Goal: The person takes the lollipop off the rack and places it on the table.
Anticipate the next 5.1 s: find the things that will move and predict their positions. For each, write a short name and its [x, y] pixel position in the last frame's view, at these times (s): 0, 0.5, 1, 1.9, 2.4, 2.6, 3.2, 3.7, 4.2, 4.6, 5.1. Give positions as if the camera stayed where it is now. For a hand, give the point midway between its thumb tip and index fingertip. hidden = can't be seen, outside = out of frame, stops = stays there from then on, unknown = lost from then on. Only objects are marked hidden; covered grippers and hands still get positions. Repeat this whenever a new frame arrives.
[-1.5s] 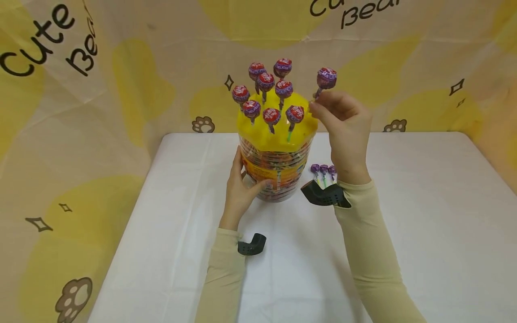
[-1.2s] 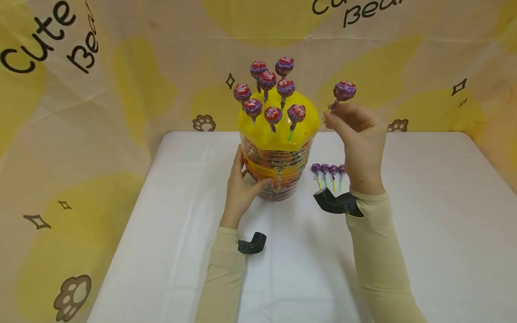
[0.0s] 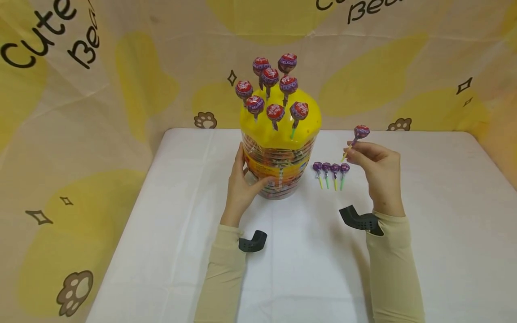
purple lollipop with yellow stick: [360, 135] [364, 141] [363, 155] [357, 169] [356, 170] stops
right hand: [346, 148] [351, 155] [355, 167] [351, 181] [353, 181] [353, 181] [351, 181] [353, 177] [353, 165] [355, 152] [333, 139]

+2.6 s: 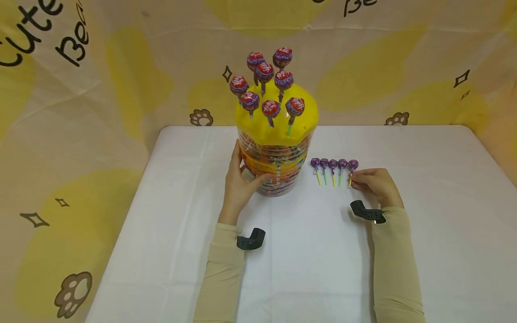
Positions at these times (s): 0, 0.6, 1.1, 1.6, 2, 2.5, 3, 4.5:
right hand: [350, 177] [349, 177] [351, 173] [350, 161] [352, 148] [330, 136] [308, 130] [289, 118]

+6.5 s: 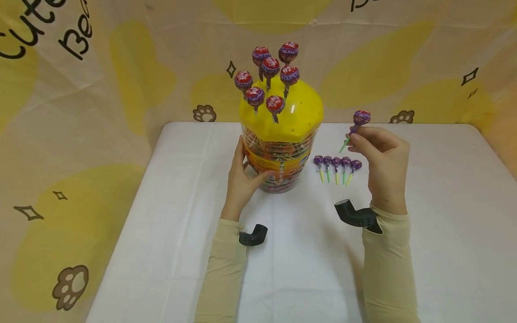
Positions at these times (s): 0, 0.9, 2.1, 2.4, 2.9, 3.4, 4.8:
purple lollipop with green stick: [360, 120] [377, 134] [371, 164] [368, 168] stops
right hand: [350, 132] [370, 144] [367, 172] [365, 175] [364, 176] [365, 178] [351, 154]

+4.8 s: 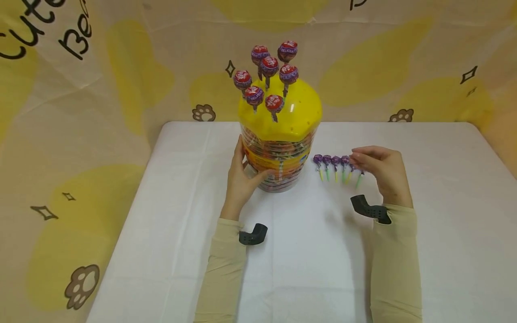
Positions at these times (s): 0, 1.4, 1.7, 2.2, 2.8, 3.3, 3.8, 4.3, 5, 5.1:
purple lollipop with green stick: [288, 77] [288, 77] [288, 77] [285, 76] [290, 73] [304, 71] [331, 89] [355, 110] [382, 134] [384, 137]
right hand: [350, 153] [300, 103] [291, 97] [283, 92] [284, 86] [293, 87] [319, 104] [342, 121] [371, 143] [374, 146]

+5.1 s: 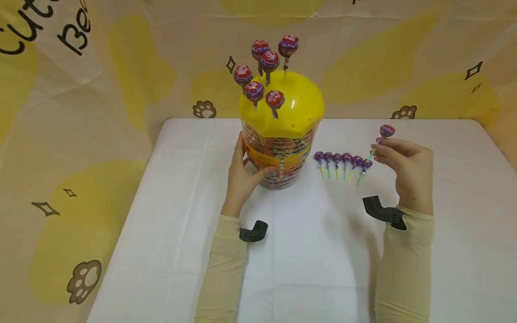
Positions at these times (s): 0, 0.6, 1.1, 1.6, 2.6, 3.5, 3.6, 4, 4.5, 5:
purple lollipop with green stick: [386, 134] [388, 148] [382, 163] [377, 168] stops
right hand: [376, 144] [380, 157] [377, 170] [374, 176] [372, 176] [375, 176] [375, 176] [377, 169] [378, 144] [353, 112]

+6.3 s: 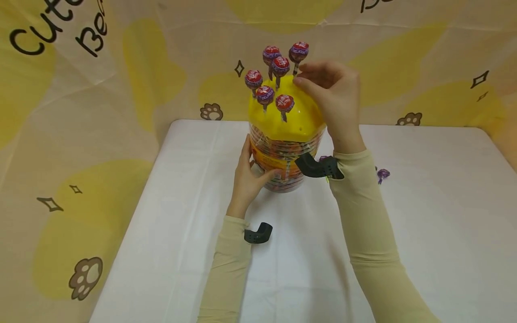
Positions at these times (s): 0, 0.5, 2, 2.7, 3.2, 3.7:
purple lollipop with yellow stick: [298, 56] [295, 56] [356, 127] [340, 173] [332, 187] [330, 189]
right hand: [295, 72] [291, 72] [349, 142] [339, 186] [334, 197] [332, 198]

